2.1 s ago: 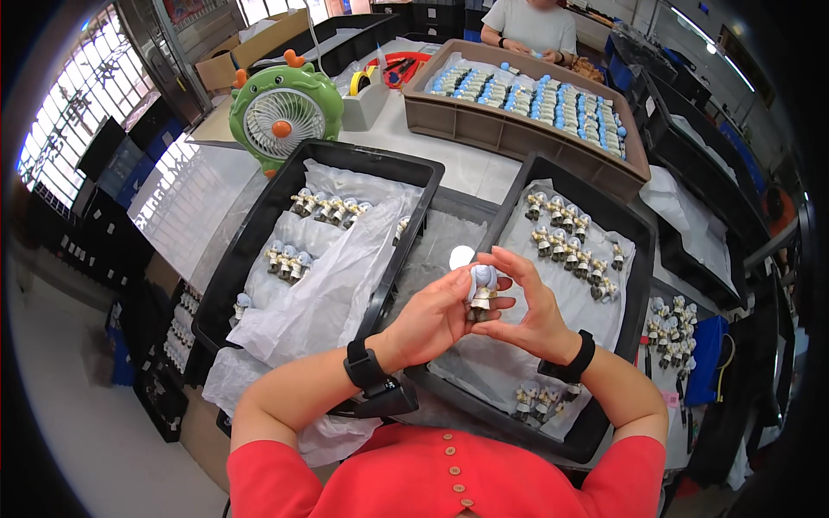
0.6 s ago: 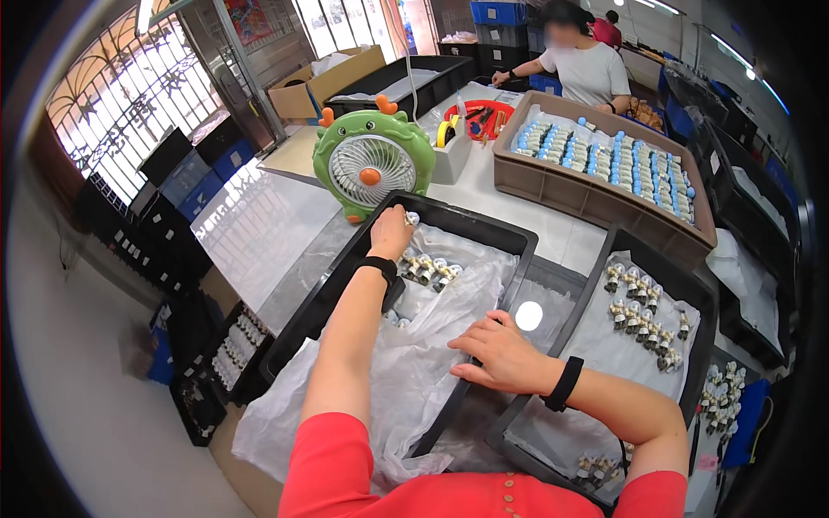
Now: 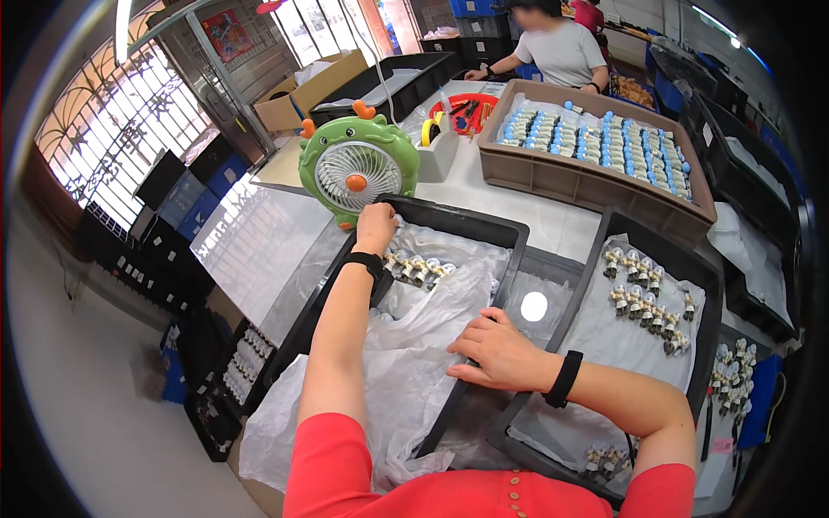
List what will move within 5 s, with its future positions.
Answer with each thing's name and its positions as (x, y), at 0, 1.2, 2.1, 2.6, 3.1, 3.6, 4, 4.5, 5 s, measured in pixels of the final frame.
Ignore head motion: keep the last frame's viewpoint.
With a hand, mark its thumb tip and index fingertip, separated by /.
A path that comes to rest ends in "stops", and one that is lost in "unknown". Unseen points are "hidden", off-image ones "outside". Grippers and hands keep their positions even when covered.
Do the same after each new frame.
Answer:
small blue-haired figurine: (395, 220) (393, 225) (393, 225) (393, 225) (393, 225) (393, 225) (395, 225) (394, 208) (437, 237)
white tissue paper sheet: (395, 369) (387, 404) (395, 378) (420, 372) (415, 370) (420, 356) stops
left hand: (394, 221)/(391, 212) (430, 338)/(445, 332) (345, 247)/(348, 248) (386, 250)/(393, 243) (391, 253)/(380, 251) (412, 260)/(390, 238) (405, 256)/(398, 249) (428, 273)/(413, 242) (427, 276)/(415, 230)
right hand: (452, 374)/(457, 351) (466, 319)/(454, 273) (494, 302)/(495, 295) (476, 284)/(487, 266) (485, 270)/(490, 267) (453, 228)/(458, 225) (414, 227)/(399, 214) (410, 216)/(403, 198) (453, 246)/(450, 226)

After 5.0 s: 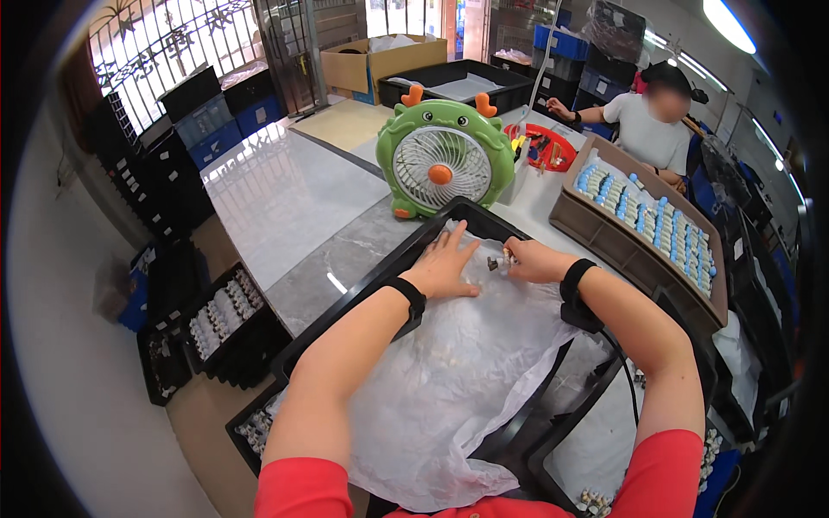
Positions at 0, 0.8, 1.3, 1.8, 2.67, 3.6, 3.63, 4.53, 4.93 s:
small blue-haired figurine: (501, 260) (499, 267) (497, 270) (503, 253) (483, 229) (458, 227) stops
white tissue paper sheet: (447, 369) (441, 370) (438, 371) (447, 368) (449, 368) (441, 365) (440, 365) (436, 379) (429, 376)
left hand: (476, 295)/(475, 244) (470, 299)/(472, 267) (469, 306)/(467, 268) (456, 272)/(470, 244) (443, 252)/(456, 239) (435, 261)/(442, 257) (434, 263)/(442, 259) (435, 273)/(449, 263) (442, 289)/(476, 277)
right hand: (509, 273)/(509, 252) (513, 272)/(507, 255) (514, 276)/(506, 259) (518, 259)/(511, 238) (492, 237)/(488, 216) (472, 227)/(468, 217) (471, 228)/(468, 218) (485, 287)/(473, 274) (493, 329)/(484, 303)

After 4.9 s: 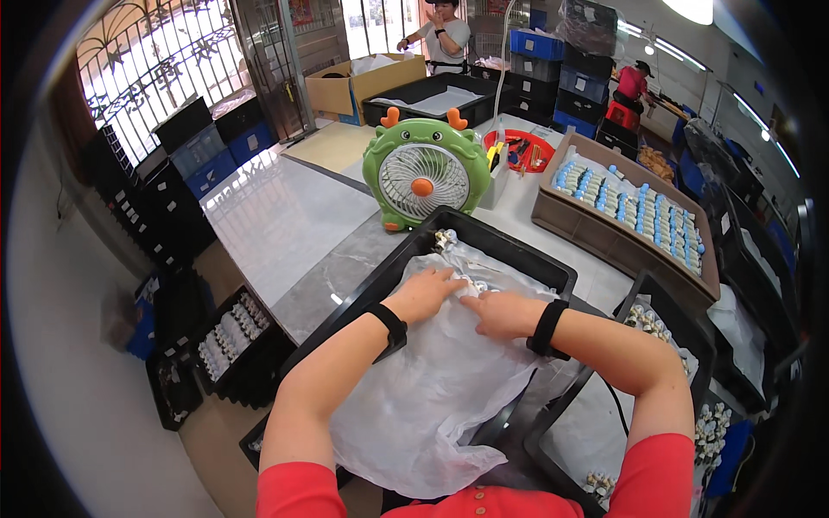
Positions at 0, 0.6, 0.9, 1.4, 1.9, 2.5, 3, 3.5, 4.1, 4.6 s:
white tissue paper sheet: (427, 376) (423, 393) (434, 424) (492, 388) stops
small blue-haired figurine: (636, 315) (636, 315) (636, 315) (636, 315) (630, 308) (622, 374) (618, 373) (621, 377) (619, 377) (612, 388)
left hand: (433, 294)/(464, 279) (472, 312)/(492, 303) (530, 324)/(541, 314) (576, 372)/(584, 356) (610, 409)/(612, 407) (614, 379)/(618, 346) (615, 384)/(612, 343) (604, 368)/(613, 352) (604, 369)/(611, 352) (595, 355)/(618, 372)
right hand: (483, 325)/(473, 302) (495, 351)/(492, 338) (634, 324)/(633, 310) (641, 317)/(640, 310) (620, 324)/(631, 300) (606, 393)/(642, 337) (597, 397)/(635, 345) (601, 401)/(644, 337) (601, 402)/(640, 335) (590, 412)/(635, 349)

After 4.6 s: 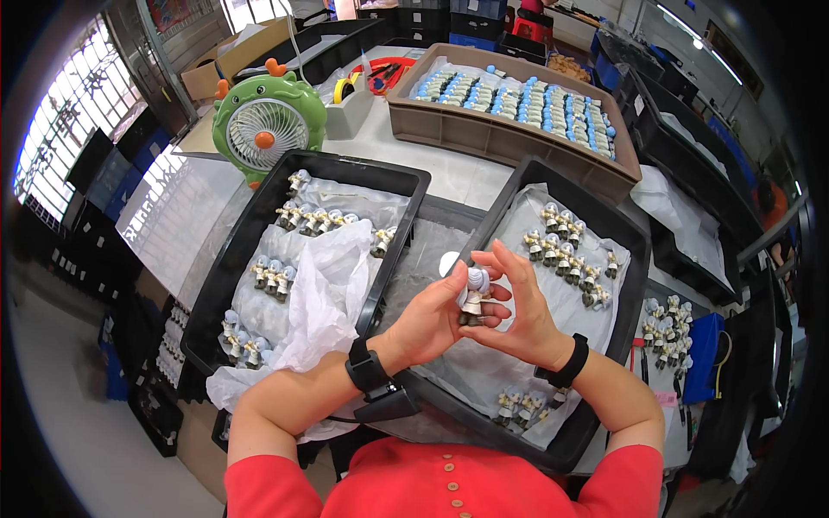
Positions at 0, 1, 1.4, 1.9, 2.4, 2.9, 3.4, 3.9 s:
small blue-haired figurine: (474, 295) (306, 175) (313, 180) stops
small blue-haired figurine: (532, 243) (532, 243) (532, 243) (532, 243) (533, 237) (492, 272) (477, 299) (472, 301)
left hand: (453, 259)/(498, 274) (312, 180)/(296, 163) (321, 186)/(304, 173) (317, 188)/(305, 177) (368, 161)/(367, 148) (480, 277)/(480, 245) (484, 309)/(478, 263) (470, 304)/(460, 259)
right hand: (471, 327)/(495, 242) (487, 301)/(511, 230) (487, 301)/(510, 230) (488, 299)/(500, 238) (531, 254)/(533, 227) (487, 291)/(495, 228) (474, 320)/(484, 259) (469, 347)/(476, 247)

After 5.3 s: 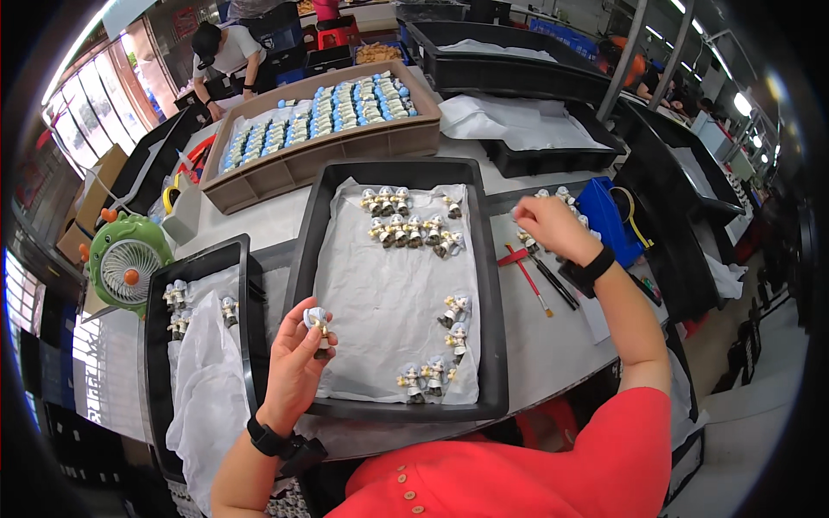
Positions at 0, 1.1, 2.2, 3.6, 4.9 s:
small blue-haired figurine: (317, 332) (348, 335) (337, 328) (312, 315) (303, 320)
small red hand tool: (513, 256) (363, 305) (482, 288) stops
left hand: (318, 329)/(313, 298) (369, 350)/(359, 304) (315, 316)/(340, 292) (282, 304)/(314, 280) (271, 305)/(313, 290)
right hand: (522, 220)/(522, 218) (367, 307)/(370, 303) (527, 257)/(527, 247) (332, 345)/(301, 257) (328, 344)/(287, 283)

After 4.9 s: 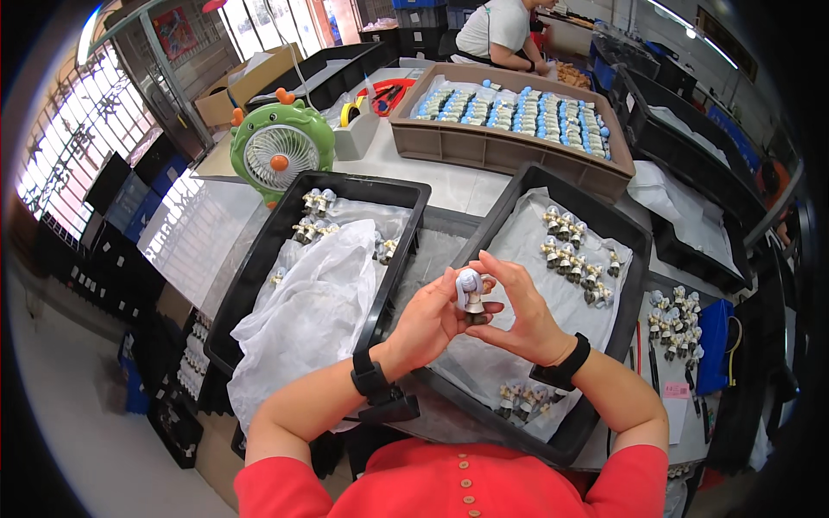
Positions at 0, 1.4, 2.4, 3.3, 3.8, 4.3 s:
small blue-haired figurine: (471, 295) (472, 290) (469, 284) (461, 272) (334, 187) (343, 202)
left hand: (446, 266)/(488, 273) (447, 272)/(478, 267) (446, 271)/(464, 253) (443, 248)/(464, 247) (340, 186)/(331, 180) (349, 205)/(338, 197)
right hand: (475, 328)/(482, 256) (490, 307)/(479, 274) (488, 307)/(490, 289) (487, 308)/(488, 291) (494, 298)/(493, 288) (495, 299)/(494, 289)

